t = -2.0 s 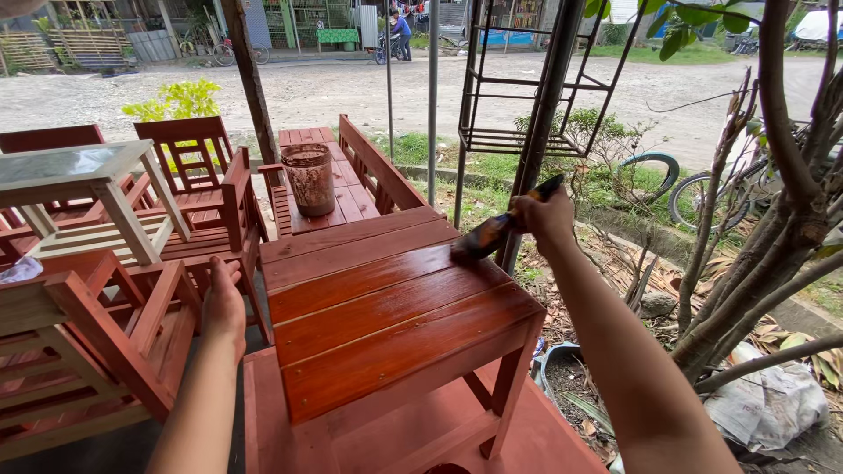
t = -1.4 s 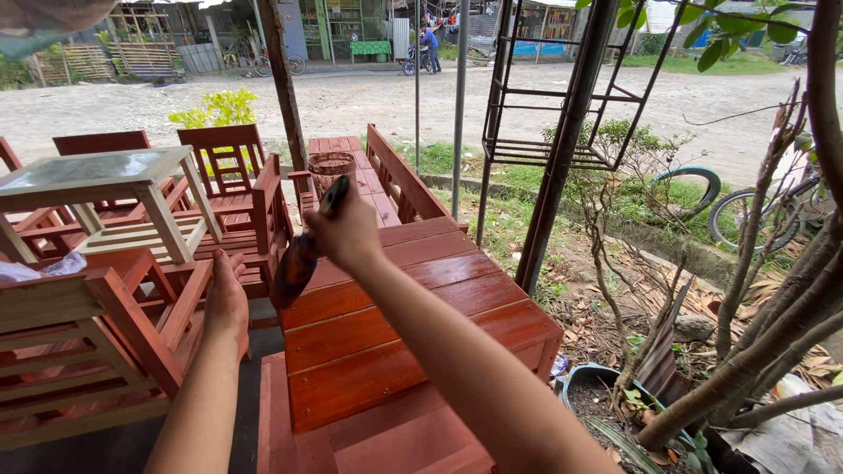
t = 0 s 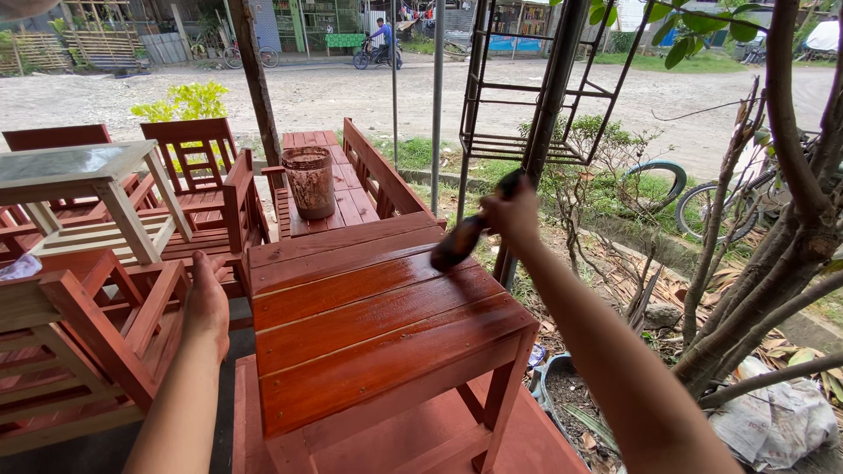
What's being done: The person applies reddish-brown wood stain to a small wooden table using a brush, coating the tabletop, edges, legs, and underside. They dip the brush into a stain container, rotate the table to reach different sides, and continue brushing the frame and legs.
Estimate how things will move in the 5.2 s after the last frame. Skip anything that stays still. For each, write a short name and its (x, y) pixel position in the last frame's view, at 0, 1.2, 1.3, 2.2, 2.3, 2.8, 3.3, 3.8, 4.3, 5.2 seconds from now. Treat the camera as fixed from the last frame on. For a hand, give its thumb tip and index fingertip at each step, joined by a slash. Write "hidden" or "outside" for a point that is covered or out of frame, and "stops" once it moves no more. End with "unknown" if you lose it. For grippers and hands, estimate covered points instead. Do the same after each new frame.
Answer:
paintbrush with blue and black handle: (474, 226) (469, 213) (489, 201) (440, 211) (473, 206) (276, 218) (437, 210) (250, 216) (418, 209) (344, 226)
left hand: (194, 255)/(222, 259) (197, 263)/(221, 266) (194, 262)/(221, 264) (200, 254)/(221, 260) (201, 253)/(221, 260) (201, 241)/(218, 251) (219, 241)/(226, 253) (195, 245)/(200, 258) (196, 257)/(201, 267) (195, 249)/(201, 262)
right hand: (483, 201)/(499, 190) (474, 188)/(489, 178) (485, 175)/(500, 161) (447, 184)/(463, 175) (479, 181)/(493, 171) (278, 196)/(298, 187) (444, 183)/(455, 178) (257, 188)/(275, 169) (420, 181)/(431, 176) (349, 202)/(365, 186)

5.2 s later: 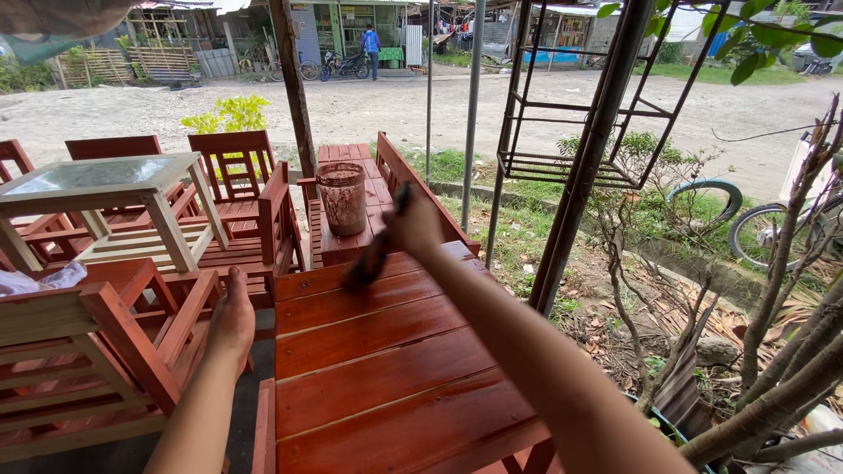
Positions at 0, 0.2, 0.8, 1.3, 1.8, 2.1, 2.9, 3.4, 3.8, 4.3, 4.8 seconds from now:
paintbrush with blue and black handle: (379, 242) (492, 226) (406, 242) (479, 214) (505, 241) (488, 212) (534, 234) (316, 273) (488, 266) (472, 231) (491, 248)
left hand: (233, 268)/(239, 277) (232, 270)/(235, 286) (231, 270)/(240, 275) (229, 271)/(237, 275) (220, 277)/(231, 281) (208, 278)/(222, 275) (205, 290)/(221, 287) (217, 281)/(236, 281) (233, 281)/(253, 278) (248, 273)/(267, 273) (251, 270)/(271, 268)
right hand: (384, 217)/(401, 201) (499, 200)/(511, 193) (414, 215)/(423, 205) (484, 183)/(497, 176) (516, 216)/(526, 208) (496, 181)/(505, 173) (546, 210)/(558, 204) (324, 235)/(339, 222) (506, 234)/(519, 227) (477, 192)/(489, 191) (500, 221)/(512, 217)

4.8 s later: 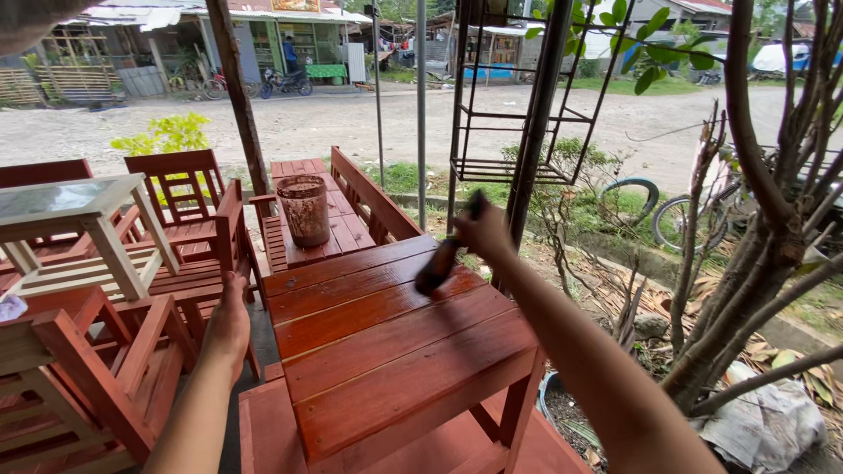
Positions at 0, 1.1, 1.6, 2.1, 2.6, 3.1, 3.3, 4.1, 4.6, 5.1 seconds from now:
paintbrush with blue and black handle: (449, 246) (477, 261) (323, 302) (490, 252) (306, 295) (489, 264) (541, 244) (510, 269) (345, 326) (509, 288)
left hand: (226, 274)/(239, 275) (201, 321)/(207, 317) (194, 350)/(200, 347) (195, 341)/(204, 340) (191, 334)/(202, 331) (210, 336)/(210, 331) (210, 339)/(216, 337) (229, 346)/(234, 342) (222, 344)/(221, 340) (244, 343)/(232, 344)
right hand: (455, 222)/(466, 218) (491, 232)/(498, 223) (315, 264)/(332, 245) (494, 223)/(499, 218) (311, 256)/(325, 243) (505, 234)/(515, 228) (551, 217)/(563, 209) (525, 238)/(535, 229) (350, 286)/(361, 277) (523, 258)/(532, 248)

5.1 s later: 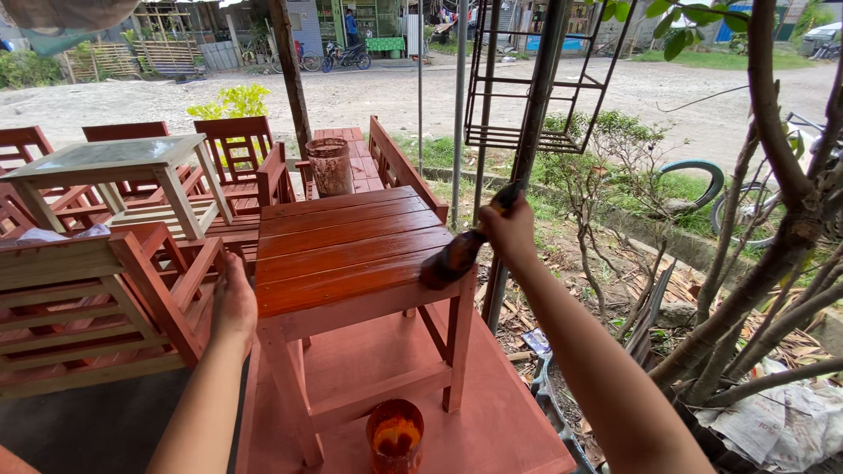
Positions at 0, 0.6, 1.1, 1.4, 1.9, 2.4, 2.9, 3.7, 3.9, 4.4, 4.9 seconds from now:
paintbrush with blue and black handle: (470, 240) (389, 232) (515, 203) (469, 182) (418, 180) (448, 212) (503, 255) (374, 308) (438, 291) (502, 294) (265, 366)
left hand: (231, 253)/(231, 260) (239, 259)/(227, 251) (295, 243)/(264, 221) (312, 224)/(278, 206) (280, 243)/(236, 232) (285, 263)/(250, 245) (283, 283)/(257, 263) (229, 311)/(219, 305) (233, 306)/(223, 299) (213, 304)/(213, 294) (190, 316)/(202, 305)
right hand: (484, 213)/(494, 205) (407, 205)/(419, 200) (528, 185)/(537, 187) (480, 175)/(479, 172) (433, 166)/(427, 175) (470, 199)/(461, 203) (538, 242)/(525, 243) (385, 319)/(398, 319) (450, 302)/(464, 303) (505, 305)/(515, 316) (251, 398)/(252, 399)

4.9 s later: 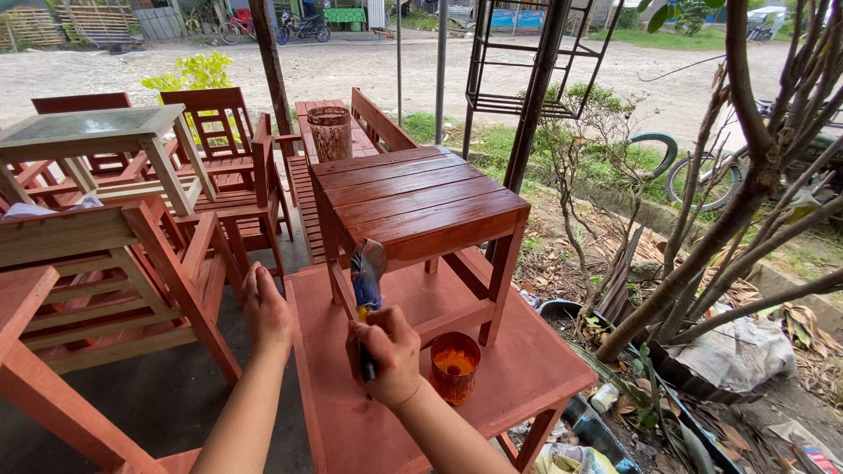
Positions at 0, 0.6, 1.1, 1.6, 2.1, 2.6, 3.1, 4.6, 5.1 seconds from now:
paintbrush with blue and black handle: (366, 300) (491, 257) (437, 265) (435, 268) (560, 238) (403, 309) (545, 252) (481, 269) (524, 256)
left hand: (259, 269)/(258, 263) (280, 250)/(275, 245) (262, 257)/(255, 253) (267, 251)/(259, 246) (298, 246)/(291, 241) unknown
right hand: (356, 329)/(360, 328) (493, 263)/(507, 269) (444, 276)/(456, 277) (443, 281)/(455, 285) (565, 244)/(575, 253) (410, 328)/(423, 328) (550, 255)/(558, 265) (485, 275)/(488, 284) (533, 258)/(540, 269)

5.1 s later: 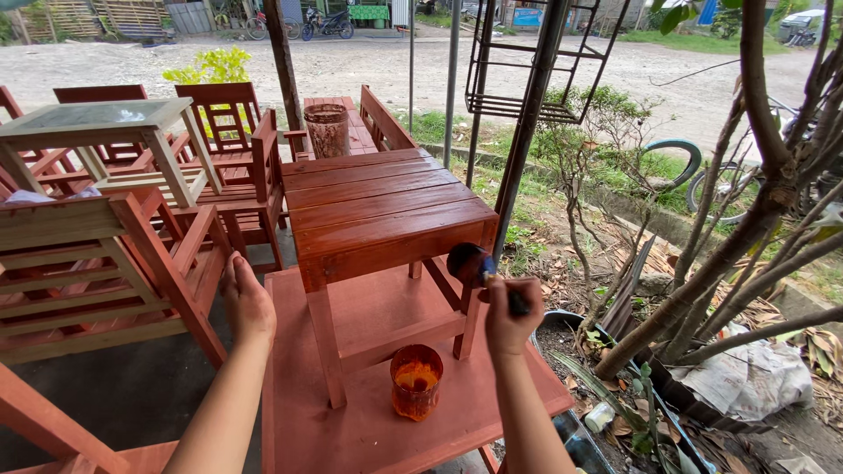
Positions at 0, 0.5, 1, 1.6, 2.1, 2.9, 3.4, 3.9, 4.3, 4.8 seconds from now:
paintbrush with blue and black handle: (486, 274) (482, 256) (347, 304) (349, 294) (354, 283) (333, 323) (517, 249) (455, 273) (490, 262) (443, 275)
left hand: (236, 258)/(234, 251) (239, 250)/(238, 241) (234, 249)/(236, 242) (216, 255)/(217, 248) (227, 246)/(228, 238) (224, 246)/(223, 238) (258, 249)/(232, 242) (247, 258)/(222, 251) (248, 257)/(228, 250) (242, 261)/(220, 253)
right hand: (495, 277)/(502, 290) (495, 263)/(501, 273) (345, 328)/(346, 331) (361, 304)/(370, 311) (359, 304)/(365, 307) (341, 350)/(343, 345) (522, 256)/(534, 265) (446, 289)/(451, 292) (495, 267)/(505, 275) (438, 291)/(435, 285)

